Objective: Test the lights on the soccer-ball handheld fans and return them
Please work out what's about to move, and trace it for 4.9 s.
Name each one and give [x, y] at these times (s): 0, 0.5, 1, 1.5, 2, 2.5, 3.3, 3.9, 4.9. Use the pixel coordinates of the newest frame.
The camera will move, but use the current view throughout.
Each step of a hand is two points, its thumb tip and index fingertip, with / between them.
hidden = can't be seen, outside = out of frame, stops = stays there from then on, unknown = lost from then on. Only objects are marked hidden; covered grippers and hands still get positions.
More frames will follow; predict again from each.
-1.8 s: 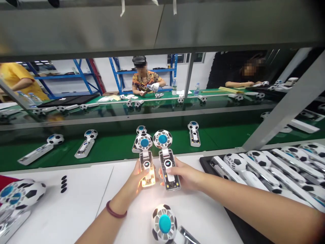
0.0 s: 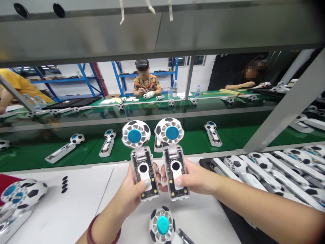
soccer-ball handheld fan: [142, 161] [141, 144] [140, 131] [157, 129] stops
soccer-ball handheld fan: [173, 160] [195, 137] [209, 122] [234, 121] stops
soccer-ball handheld fan: [108, 143] [108, 143] [108, 143] [124, 141] [136, 140] [144, 158] [147, 163] stops
soccer-ball handheld fan: [158, 142] [158, 142] [158, 142] [175, 136] [179, 131] [185, 156] [173, 153] stops

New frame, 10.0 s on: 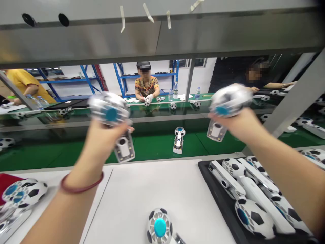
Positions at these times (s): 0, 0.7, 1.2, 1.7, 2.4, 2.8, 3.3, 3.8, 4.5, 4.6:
soccer-ball handheld fan: [116, 126] [225, 129] stops
soccer-ball handheld fan: [224, 112] [229, 132] stops
soccer-ball handheld fan: hidden [108, 144] [127, 146] [140, 164] [144, 163] [145, 164] stops
soccer-ball handheld fan: [179, 140] [185, 139] [195, 127] [183, 157] [171, 162] stops
left hand: [127, 124]/[118, 114] [111, 139]/[107, 140] [129, 143]/[129, 145] [142, 157]/[143, 151] [149, 170]/[147, 161] [151, 171]/[148, 162] [151, 172]/[149, 162] [151, 175]/[149, 163] stops
right hand: [211, 114]/[215, 103] [180, 139]/[189, 130] [193, 120]/[192, 123] [185, 149]/[178, 143] [171, 169]/[171, 159] [172, 173]/[169, 159] [171, 172]/[169, 158] [172, 175]/[169, 158] stops

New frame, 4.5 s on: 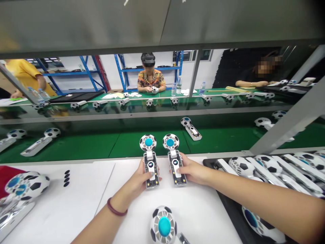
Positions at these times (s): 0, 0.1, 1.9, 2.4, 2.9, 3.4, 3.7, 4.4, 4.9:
soccer-ball handheld fan: [150, 162] [150, 162] hidden [154, 136] stops
soccer-ball handheld fan: [175, 160] [174, 160] [186, 126] [201, 137] stops
soccer-ball handheld fan: [168, 229] [168, 229] hidden hidden outside [170, 223] [167, 226] [169, 225] [170, 227]
right hand: [178, 173]/[173, 155] [177, 173]/[173, 155] [173, 130]/[177, 114] unknown

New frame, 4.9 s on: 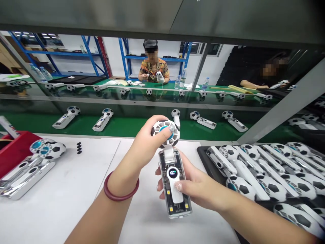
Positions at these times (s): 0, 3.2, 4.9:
soccer-ball handheld fan: [172, 168] outside hidden
left hand: [172, 128]/[168, 121] outside [98, 117]/[100, 121]

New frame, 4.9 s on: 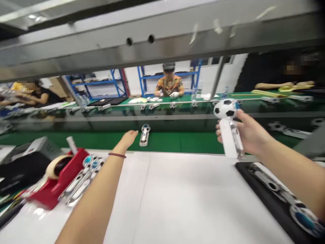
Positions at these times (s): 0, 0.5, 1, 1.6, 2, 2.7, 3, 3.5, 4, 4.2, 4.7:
soccer-ball handheld fan: [230, 127] [321, 211] [210, 143] [197, 151] [195, 153] stops
soccer-ball handheld fan: [145, 135] [160, 129] [174, 146] [177, 152] [178, 154] stops
left hand: [135, 132]/[135, 136] [159, 125]/[160, 130] [159, 127]/[171, 133] [179, 157]/[178, 156] [183, 162]/[179, 158] [182, 162]/[180, 159] [182, 162]/[180, 158] [182, 162]/[180, 158] stops
right hand: [237, 111]/[217, 126] outside/[270, 184] [203, 136]/[202, 133] [194, 154]/[194, 151] [193, 159]/[192, 151] [193, 160]/[193, 150] [194, 159]/[193, 150] [195, 160]/[193, 150] stops

